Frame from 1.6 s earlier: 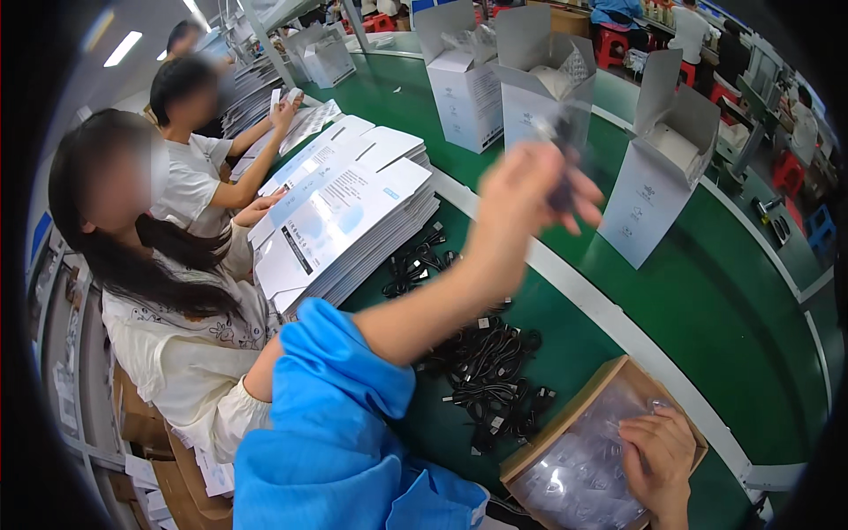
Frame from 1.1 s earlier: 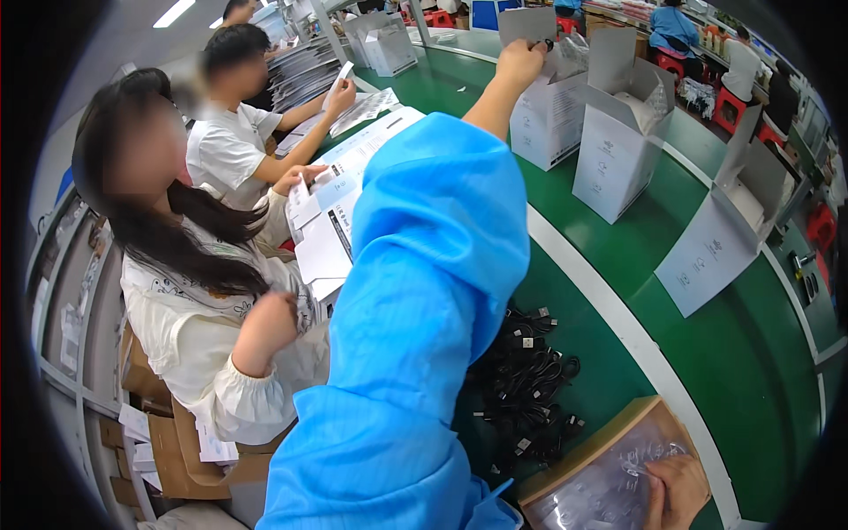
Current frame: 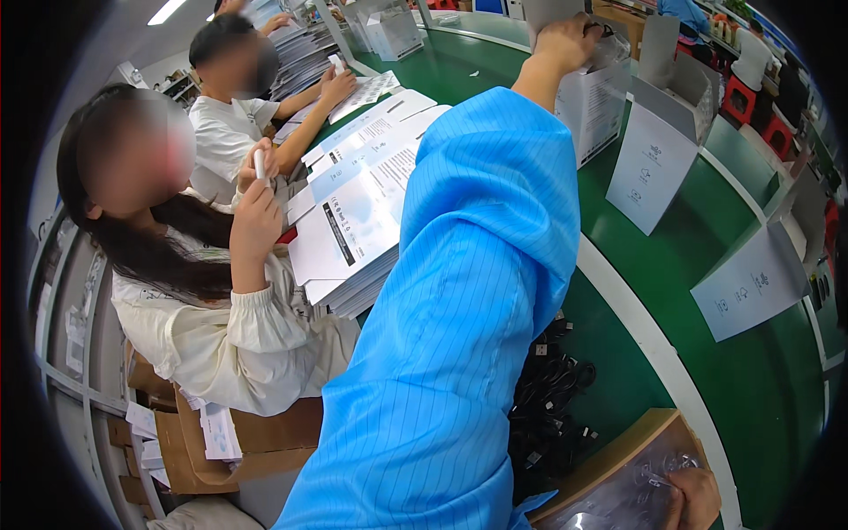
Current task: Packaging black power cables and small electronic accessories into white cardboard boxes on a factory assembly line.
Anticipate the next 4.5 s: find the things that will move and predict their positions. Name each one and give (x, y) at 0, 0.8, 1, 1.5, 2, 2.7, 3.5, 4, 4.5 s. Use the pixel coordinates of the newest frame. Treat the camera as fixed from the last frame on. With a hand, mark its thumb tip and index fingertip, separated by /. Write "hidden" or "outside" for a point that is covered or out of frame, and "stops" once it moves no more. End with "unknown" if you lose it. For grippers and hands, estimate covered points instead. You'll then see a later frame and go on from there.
coiled black USB cable with clear plastic piece: (595, 29) (586, 25) (583, 18) (578, 24) (538, 6) outside hidden hidden hidden
left hand: (598, 29)/(589, 26) (592, 31)/(579, 24) (589, 29)/(576, 21) (584, 28)/(575, 30) (542, 3)/outside (558, 5)/(549, 5) (618, 76)/(617, 67) (656, 129)/(651, 114) unknown

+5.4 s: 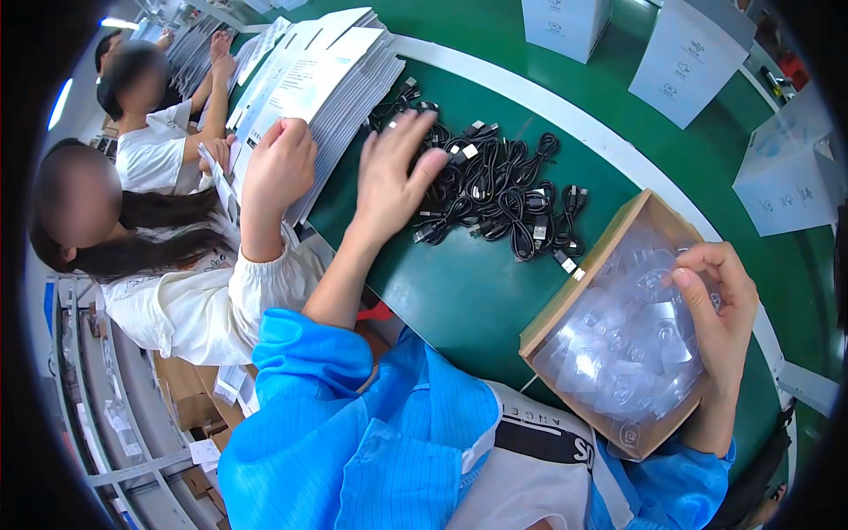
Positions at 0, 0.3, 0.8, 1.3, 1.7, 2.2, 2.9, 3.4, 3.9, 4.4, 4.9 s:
coiled black USB cable with clear plastic piece: hidden hidden (615, 131) (692, 272) (612, 130) (583, 120) (569, 114) stops
left hand: (438, 151)/(423, 117) (486, 147)/(475, 118) (594, 163)/(612, 141) (658, 271)/(699, 241) (599, 115)/(629, 133) (566, 100)/(597, 118) (559, 97)/(586, 104) (561, 92)/(587, 100) (560, 92)/(582, 110) (559, 94)/(585, 110) (559, 96)/(578, 110)
right hand: (677, 274)/(684, 267) (678, 262)/(682, 256) (676, 239)/(668, 223) (678, 227)/(665, 217) (625, 265)/(635, 220) (629, 240)/(625, 215) (606, 233)/(601, 211) (612, 231)/(597, 206) (602, 228)/(593, 206) (599, 230)/(592, 204) (591, 240)/(584, 209)

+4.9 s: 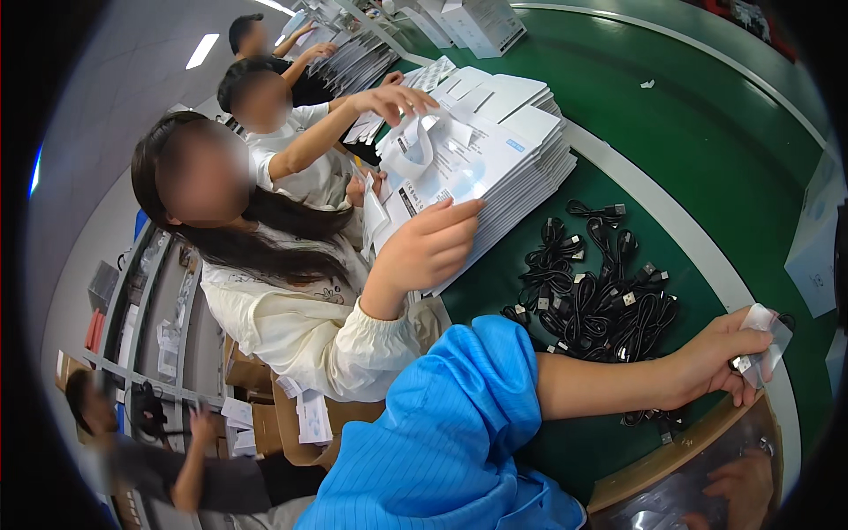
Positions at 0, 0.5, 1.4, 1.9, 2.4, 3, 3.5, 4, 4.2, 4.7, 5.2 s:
right hand: (702, 505)/(718, 481) (702, 509)/(717, 488) (697, 522)/(714, 501) (702, 511)/(718, 499) (705, 520)/(726, 508) unknown

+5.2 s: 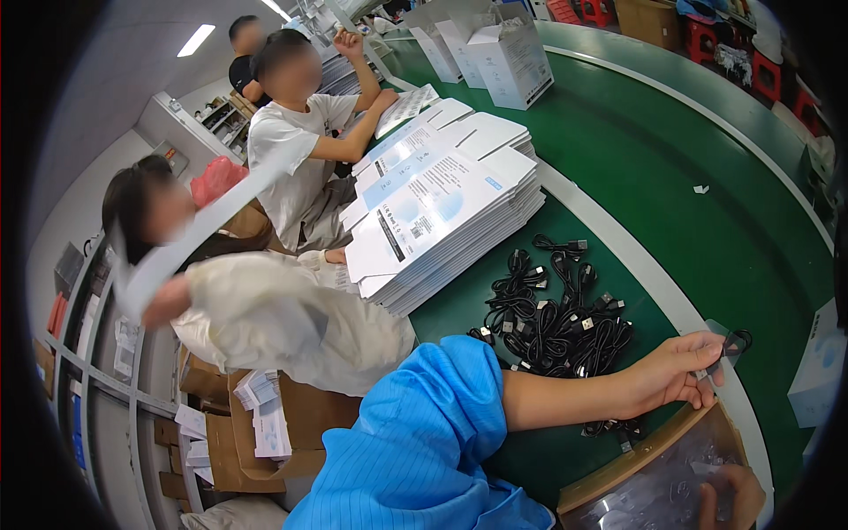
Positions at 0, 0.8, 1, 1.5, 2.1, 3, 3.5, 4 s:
right hand: (714, 484)/(725, 462) (693, 496)/(714, 459) (684, 504)/(700, 471) (689, 502)/(695, 473) (663, 511)/(687, 471) (678, 493)/(683, 472) (689, 487)/(699, 466) (687, 484)/(697, 471)

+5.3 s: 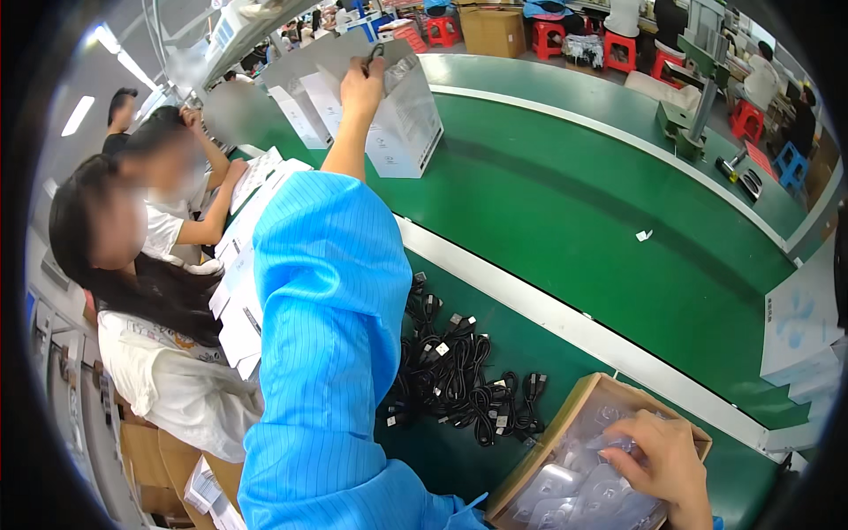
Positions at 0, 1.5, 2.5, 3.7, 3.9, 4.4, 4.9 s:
coiled black USB cable with clear plastic piece: hidden hidden (510, 284) (639, 391) (628, 380) (641, 395) (642, 402)
left hand: (377, 59)/(363, 65) (405, 101)/(397, 84) (484, 291)/(482, 278) (624, 400)/(645, 345) (619, 395)/(643, 350) (624, 416)/(654, 368) (621, 425)/(654, 378)
right hand: (605, 455)/(615, 438) (601, 454)/(606, 434) (621, 446)/(635, 424) (608, 446)/(630, 409) (595, 446)/(607, 408) (617, 424)/(621, 408) (615, 425)/(619, 410)

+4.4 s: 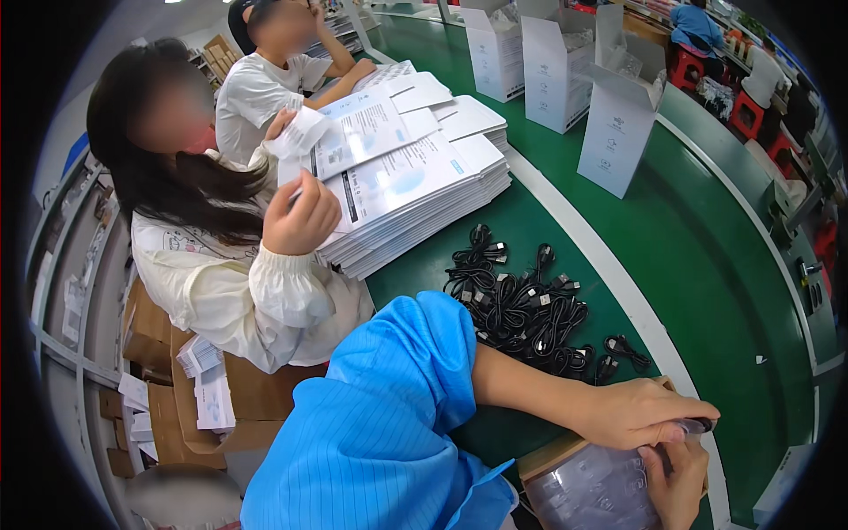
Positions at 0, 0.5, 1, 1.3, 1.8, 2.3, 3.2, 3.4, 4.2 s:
coiled black USB cable with clear plastic piece: (694, 425) (695, 431) (692, 433) (696, 425) (692, 424) (690, 422) (662, 99) outside (546, 36)
left hand: (675, 438)/(712, 407) (672, 443)/(712, 414) (673, 442)/(713, 413) (674, 436)/(713, 406) (671, 436)/(710, 406) (668, 433)/(708, 403) (645, 90)/(660, 72) outside (541, 45)/(543, 27)
right hand: (651, 448)/(661, 435) (651, 448)/(660, 435) (651, 449)/(661, 437) (651, 445)/(662, 431) (649, 442)/(658, 427) (647, 439)/(656, 425) (643, 440)/(647, 405) (642, 440)/(646, 405) (625, 438)/(645, 398)

